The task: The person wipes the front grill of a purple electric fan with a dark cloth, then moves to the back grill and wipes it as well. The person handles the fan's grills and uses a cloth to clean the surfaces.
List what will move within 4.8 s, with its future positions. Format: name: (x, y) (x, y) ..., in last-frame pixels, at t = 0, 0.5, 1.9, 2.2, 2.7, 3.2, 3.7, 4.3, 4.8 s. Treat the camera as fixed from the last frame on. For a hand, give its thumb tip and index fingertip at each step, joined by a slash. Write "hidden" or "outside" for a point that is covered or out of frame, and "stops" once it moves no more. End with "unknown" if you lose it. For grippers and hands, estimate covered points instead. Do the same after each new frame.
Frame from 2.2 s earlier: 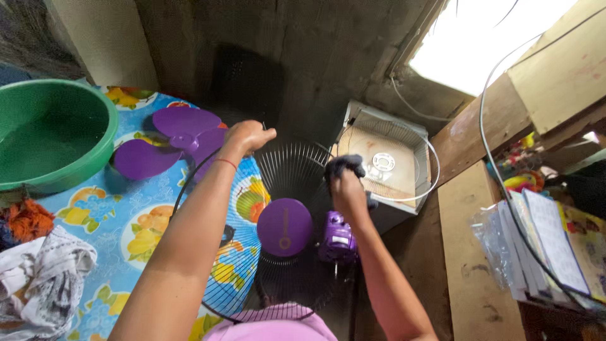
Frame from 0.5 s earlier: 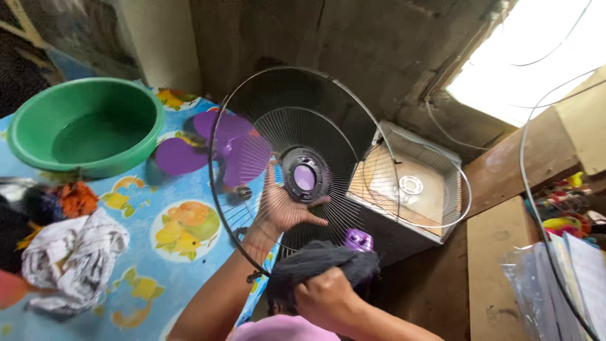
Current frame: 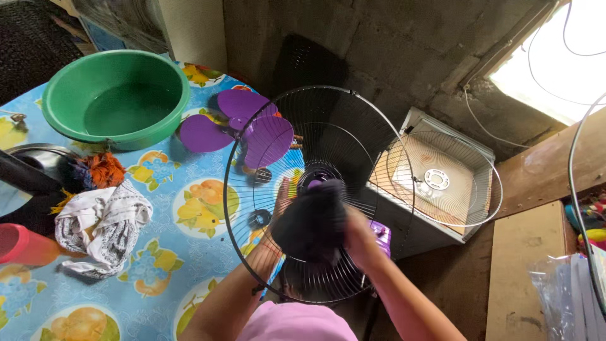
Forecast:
black front fan grill with purple hub: (319, 188) (323, 188) (292, 200) (291, 194) (296, 198) (306, 190) (315, 196) (308, 201) (304, 195)
dark cloth: (311, 224) (294, 197) (236, 229) (318, 257) (305, 199) (349, 154) (332, 156) (311, 169) (306, 225)
left hand: (273, 182)/(304, 174) (265, 190)/(293, 174) (244, 181)/(284, 174) (249, 174)/(286, 166) (277, 176)/(304, 173) (298, 167)/(321, 163) (331, 218)/(335, 186) (296, 176)/(317, 176) (292, 171)/(314, 164)
right hand: (337, 212)/(324, 216) (283, 230)/(283, 222) (238, 261)/(243, 251) (333, 277)/(331, 270) (303, 226)/(307, 220) (363, 159)/(369, 137) (332, 172)/(324, 153) (309, 191)/(309, 176) (322, 245)/(313, 229)

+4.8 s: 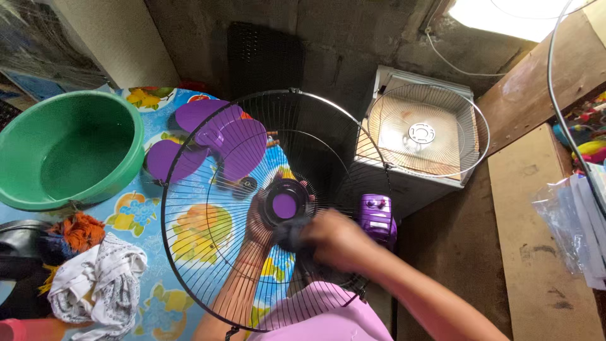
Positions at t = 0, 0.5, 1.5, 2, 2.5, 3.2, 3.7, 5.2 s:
black front fan grill with purple hub: (283, 207) (285, 209) (291, 210) (291, 198) (297, 190) (306, 197) (288, 206) (285, 219)
dark cloth: (295, 235) (349, 151) (300, 300) (221, 196) (242, 244) (286, 136) (343, 198) (248, 262)
left hand: (262, 187)/(282, 171) (270, 187)/(289, 177) (276, 187)/(296, 183) (271, 201)/(294, 196) (277, 199)/(302, 193) (289, 187)/(310, 171) (272, 181)/(294, 177) (252, 193)/(279, 181)
right hand: (318, 249)/(303, 236) (355, 170)/(351, 156) (302, 306)/(303, 298) (224, 238)/(215, 217) (257, 263)/(240, 257) (300, 152)/(285, 142) (353, 226)/(345, 214) (266, 286)/(250, 260)

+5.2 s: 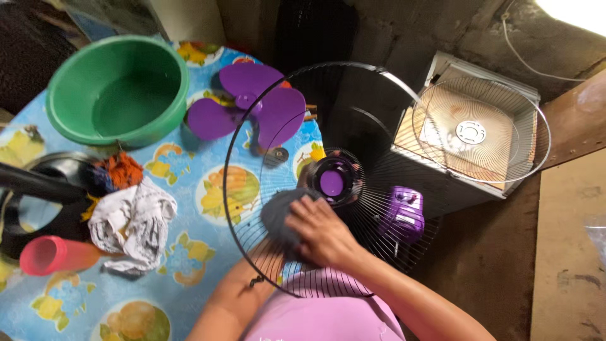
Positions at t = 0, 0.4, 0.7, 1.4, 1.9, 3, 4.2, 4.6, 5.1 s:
black front fan grill with purple hub: (331, 183) (323, 172) (311, 171) (224, 211) (231, 225) (175, 216) (204, 154) (189, 148) (211, 139)
dark cloth: (286, 216) (274, 208) (259, 246) (316, 227) (310, 252) (271, 208) (221, 32) (285, 57) (228, 45)
left hand: (304, 150)/(333, 144) (288, 158)/(313, 148) (283, 153)/(307, 143) (195, 204)/(214, 187) (127, 301)/(126, 286) (141, 270)/(141, 267) (87, 106)/(95, 110) (19, 111)/(43, 127) (52, 95)/(69, 105)
right hand: (299, 242)/(289, 214) (298, 233)/(285, 212) (286, 259)/(271, 242) (314, 216)/(313, 218) (301, 237)/(302, 237) (272, 178)/(261, 190) (227, 81)/(222, 57) (275, 58)/(265, 34) (231, 37)/(218, 4)

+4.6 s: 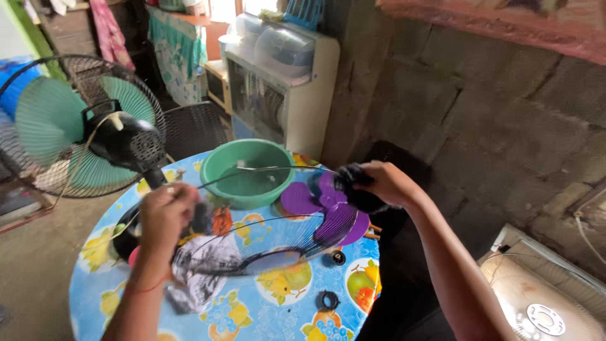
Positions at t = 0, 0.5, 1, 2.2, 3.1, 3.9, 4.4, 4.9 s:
black front fan grill with purple hub: (270, 237) (287, 234) (293, 222) (252, 312) (236, 336) stops
dark cloth: (360, 188) (331, 179) (480, 196) (447, 326) outside (321, 326) (246, 315) (237, 326)
left hand: (196, 188)/(201, 199) (215, 183)/(219, 190) (196, 189)/(202, 196) outside outside outside (226, 308)/(224, 314) outside/(217, 338)
right hand: (352, 187)/(348, 171) (330, 171)/(327, 153) (475, 192)/(466, 177) (467, 316)/(454, 307) outside outside outside (371, 336)/(368, 331)

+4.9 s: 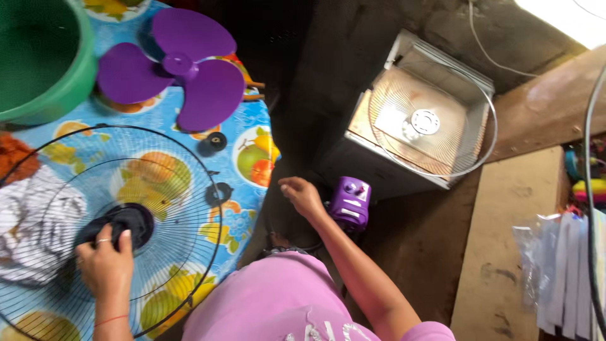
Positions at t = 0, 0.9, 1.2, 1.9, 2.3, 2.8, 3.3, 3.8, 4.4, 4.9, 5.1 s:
dark cloth: (112, 230) (130, 236) (138, 226) (118, 242) (85, 284) outside outside outside outside outside outside
black back fan grill with open hub: (428, 120) (428, 120) (436, 126) (437, 132) (420, 148) (348, 113) (300, 145) (283, 138) (211, 151) (228, 157) (239, 150)
left hand: (128, 235)/(110, 231) (132, 245)/(97, 237) (141, 223)/(97, 209) (163, 249)/(133, 228) (70, 287)/(53, 284) outside (24, 250)/outside (158, 234)/(132, 190) (151, 195)/(149, 175) (155, 227)/(160, 213) (152, 218)/(156, 203)
right hand: (283, 187)/(280, 183) (342, 152)/(347, 142) (444, 169)/(451, 185) (438, 173)/(432, 170) (417, 184)/(413, 174) (364, 190)/(357, 184) (343, 231)/(339, 208) (338, 218)/(338, 197) (267, 279)/(245, 271) outside (1, 333)/(6, 317)

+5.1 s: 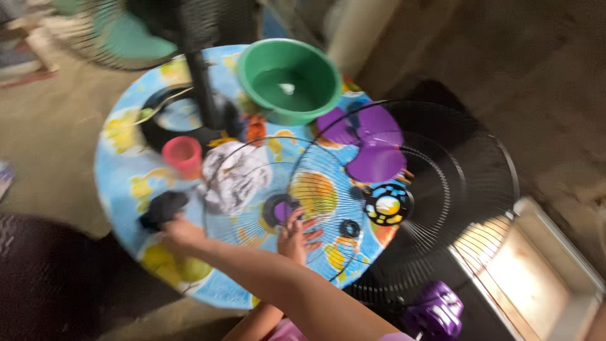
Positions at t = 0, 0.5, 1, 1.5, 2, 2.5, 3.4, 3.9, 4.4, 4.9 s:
dark cloth: (164, 210) (406, 201) (540, 217) (605, 245) outside outside (571, 313) (529, 283) (575, 314) (568, 282)
black back fan grill with open hub: (391, 203) (436, 204) (523, 238) (550, 274) (579, 269) outside outside outside outside outside
left hand: (296, 219)/(299, 211) (333, 201)/(340, 193) (396, 211)/(404, 201) (430, 220)/(437, 210) (455, 219)/(460, 212) (477, 230)/(483, 224) (479, 238)/(487, 231) (479, 251)/(488, 245) (476, 247)/(481, 239) (486, 259)/(496, 252)
right hand: (163, 240)/(167, 232) (410, 238)/(460, 216) (517, 227)/(512, 218) (579, 251)/(575, 246) outside outside (537, 318)/(571, 309) (508, 292)/(537, 280) (551, 311)/(575, 301) (547, 286)/(565, 276)

